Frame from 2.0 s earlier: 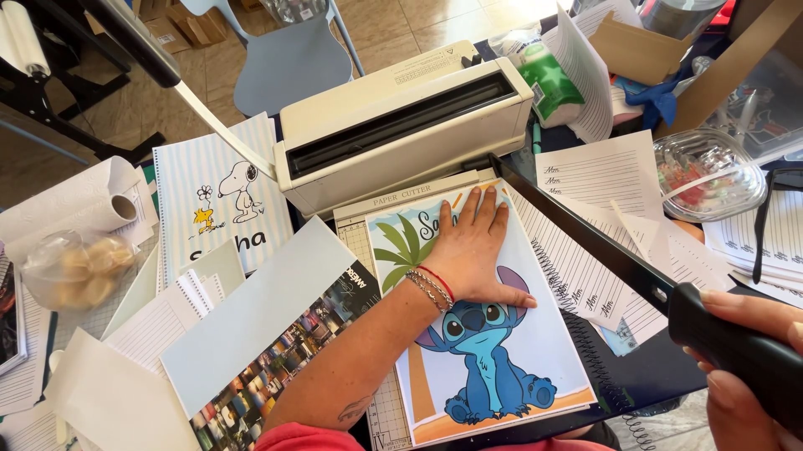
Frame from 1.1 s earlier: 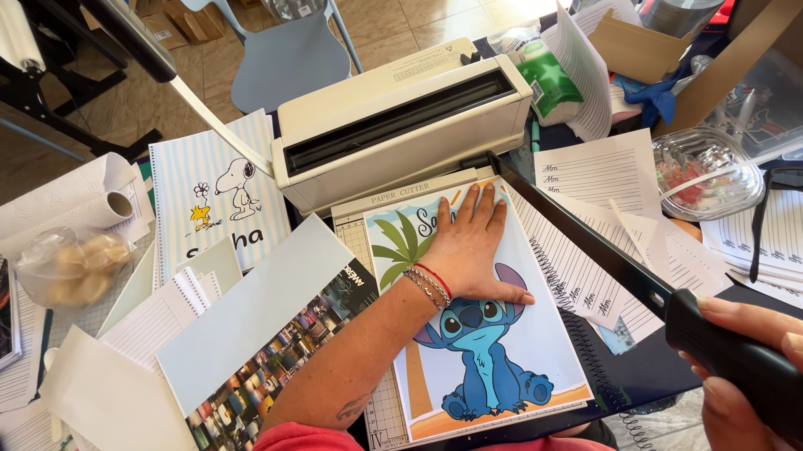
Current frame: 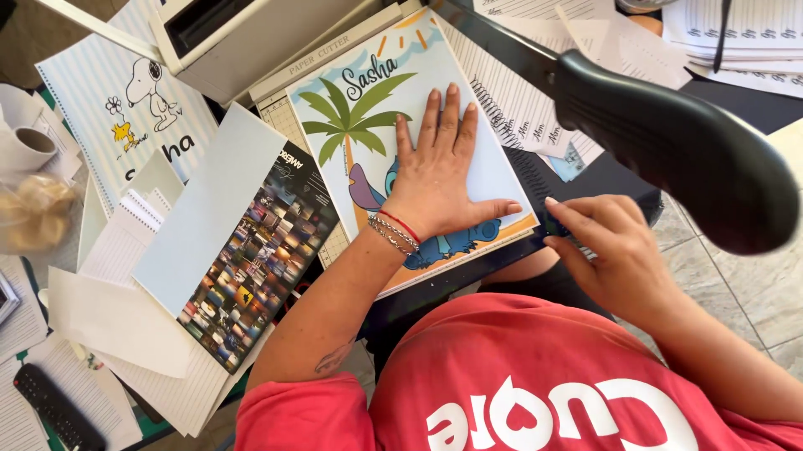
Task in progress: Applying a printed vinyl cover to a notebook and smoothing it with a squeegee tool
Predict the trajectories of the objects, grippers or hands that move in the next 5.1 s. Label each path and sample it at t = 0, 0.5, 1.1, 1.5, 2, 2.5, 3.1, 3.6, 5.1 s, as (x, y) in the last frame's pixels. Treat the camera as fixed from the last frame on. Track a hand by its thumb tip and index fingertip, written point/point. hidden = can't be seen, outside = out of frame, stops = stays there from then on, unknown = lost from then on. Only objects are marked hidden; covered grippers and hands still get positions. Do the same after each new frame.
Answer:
paper cutter blade arm with black handle: (562, 81) (562, 81) (562, 81) (555, 90) (545, 207) (540, 209) (540, 216) (541, 219) (550, 152)
left hand: (520, 210)/(471, 104) (520, 211)/(472, 105) (511, 205)/(465, 103) (510, 208)/(455, 93) (511, 209)/(454, 92) (515, 205)/(456, 86) (517, 204)/(458, 88) (517, 205)/(460, 88) (508, 209)/(453, 97)
right hand: (550, 240)/(549, 205) (541, 234)/(536, 212) (575, 217)/(604, 168) (622, 204)/(711, 86) (579, 293)/(582, 253) (565, 274)/(564, 216) (558, 274)/(557, 221) (559, 270)/(557, 227) (470, 73)/(476, 43)

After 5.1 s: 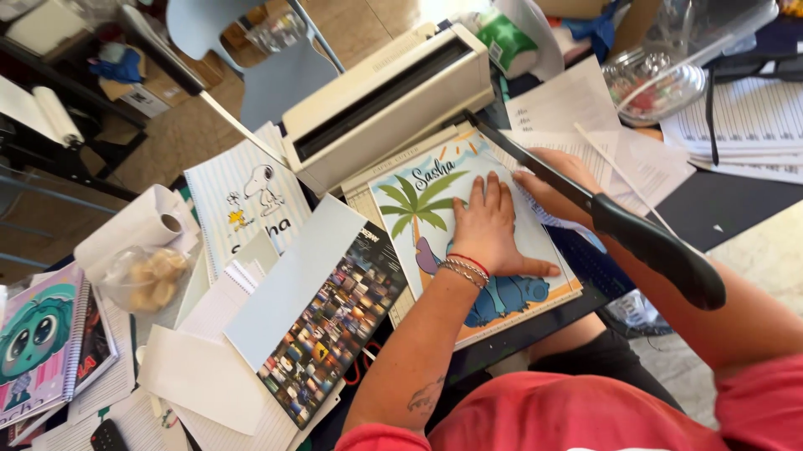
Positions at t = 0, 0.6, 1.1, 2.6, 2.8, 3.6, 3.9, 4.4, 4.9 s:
paper cutter blade arm with black handle: (595, 207) (595, 207) (595, 207) (595, 207) (595, 207) (595, 274) (595, 274) (591, 283) (603, 266)
thin trimmed paper strip: (567, 227) (586, 160) (603, 100) (698, 275) hidden hidden hidden hidden hidden
right hand: (516, 171)/(519, 150) (533, 144)/(532, 140) (619, 91)/(600, 88) (701, 275)/(709, 269) (794, 276)/(792, 274) (634, 343)/(630, 317) (619, 339)/(614, 279) (614, 338)/(608, 284) (632, 322)/(624, 281)

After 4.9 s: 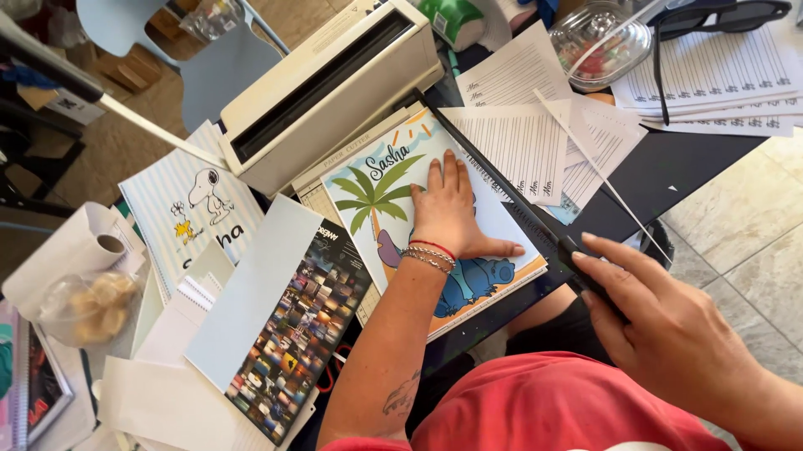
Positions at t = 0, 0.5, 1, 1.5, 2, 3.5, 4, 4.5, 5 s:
Stitch printed vinyl cover sheet: (434, 219) (430, 223) (428, 227) (428, 227) (428, 227) (477, 251) (445, 236) (429, 224) (433, 225)
paper cutter blade arm with black handle: (560, 243) (558, 221) (531, 163) (541, 218) (541, 218) (541, 218) (520, 145) (464, 6) outside
left hand: (524, 256)/(459, 160) (521, 239)/(454, 161) (515, 181)/(496, 152) (625, 300)/(631, 296) (524, 305)/(519, 264) (491, 303)/(457, 232) (456, 279)/(417, 223) (440, 265)/(400, 214) (483, 185)/(422, 119)
right hand: (591, 297)/(581, 257) (601, 272)/(580, 250) (583, 203)/(551, 170) (627, 326)/(613, 258) (702, 269)/(709, 220) (544, 393)/(526, 382) (548, 177)/(581, 110) outside outside

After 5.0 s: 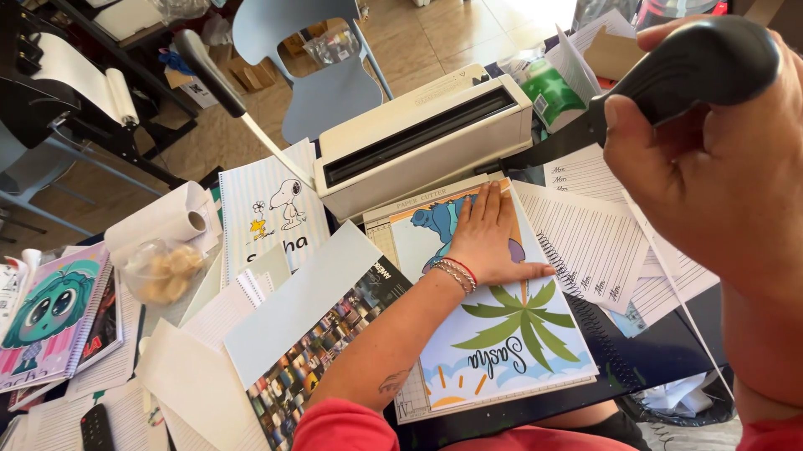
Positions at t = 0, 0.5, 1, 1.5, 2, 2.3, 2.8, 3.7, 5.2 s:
paper cutter blade arm with black handle: (600, 119) (598, 142) (596, 151) (600, 161) hidden hidden hidden (604, 218) (607, 375)
left hand: (553, 271)/(506, 190) (553, 273)/(510, 195) (553, 273)/(510, 195) (549, 271)/(508, 190) (554, 286)/(509, 199) (556, 283)/(511, 199) (556, 293)/(512, 199) (546, 294)/(507, 196) (553, 301)/(514, 193)
right hand: (623, 103)/(654, 45) (621, 140)/(654, 84) (619, 150)/(648, 96) (627, 176)/(699, 245) (629, 326)/(611, 310) (618, 391)/(609, 368) (602, 376)/(594, 348) (664, 271)/(734, 167) (634, 437)/(631, 378)

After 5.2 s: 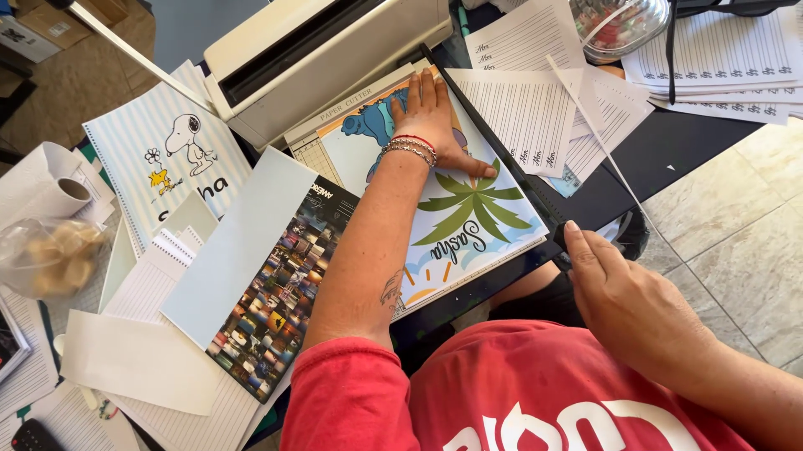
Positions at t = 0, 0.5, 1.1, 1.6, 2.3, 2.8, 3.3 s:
Stitch printed vinyl cover sheet: (433, 190) (432, 187) (431, 190) (432, 181) (250, 264) (216, 304) (440, 265)
paper cutter blade arm with black handle: (552, 228) (546, 218) (580, 232) outside (587, 194) (577, 284) (561, 275)
left hand: (493, 178)/(437, 76) (493, 180)/(437, 78) (491, 174)/(435, 78) (455, 288)/(458, 234) (268, 430)/(264, 422) outside/(264, 430) (361, 380)/(354, 349)
right hand: (580, 274)/(572, 223) (575, 280)/(570, 231) (598, 273)/(590, 231) outside (590, 153)/(611, 124) (569, 269)/(572, 251) (566, 270)/(569, 256)

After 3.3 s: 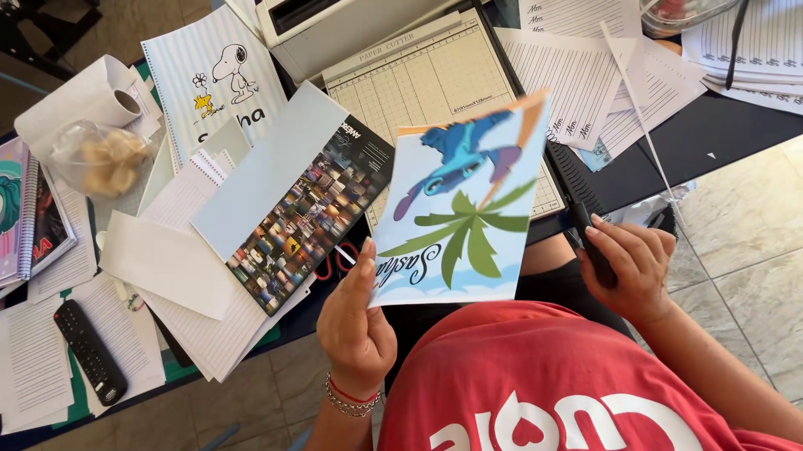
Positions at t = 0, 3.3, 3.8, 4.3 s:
Stitch printed vinyl cover sheet: (459, 207) hidden (643, 173) (480, 149)
paper cutter blade arm with black handle: (575, 208) (494, 154) stops
pale blue sheet with photo collage: (294, 195) (392, 182) (421, 153) (352, 149)
left hand: (369, 300)/(366, 269) (416, 91)/(435, 86) (499, 146)/(514, 126) (412, 221)/(406, 188)

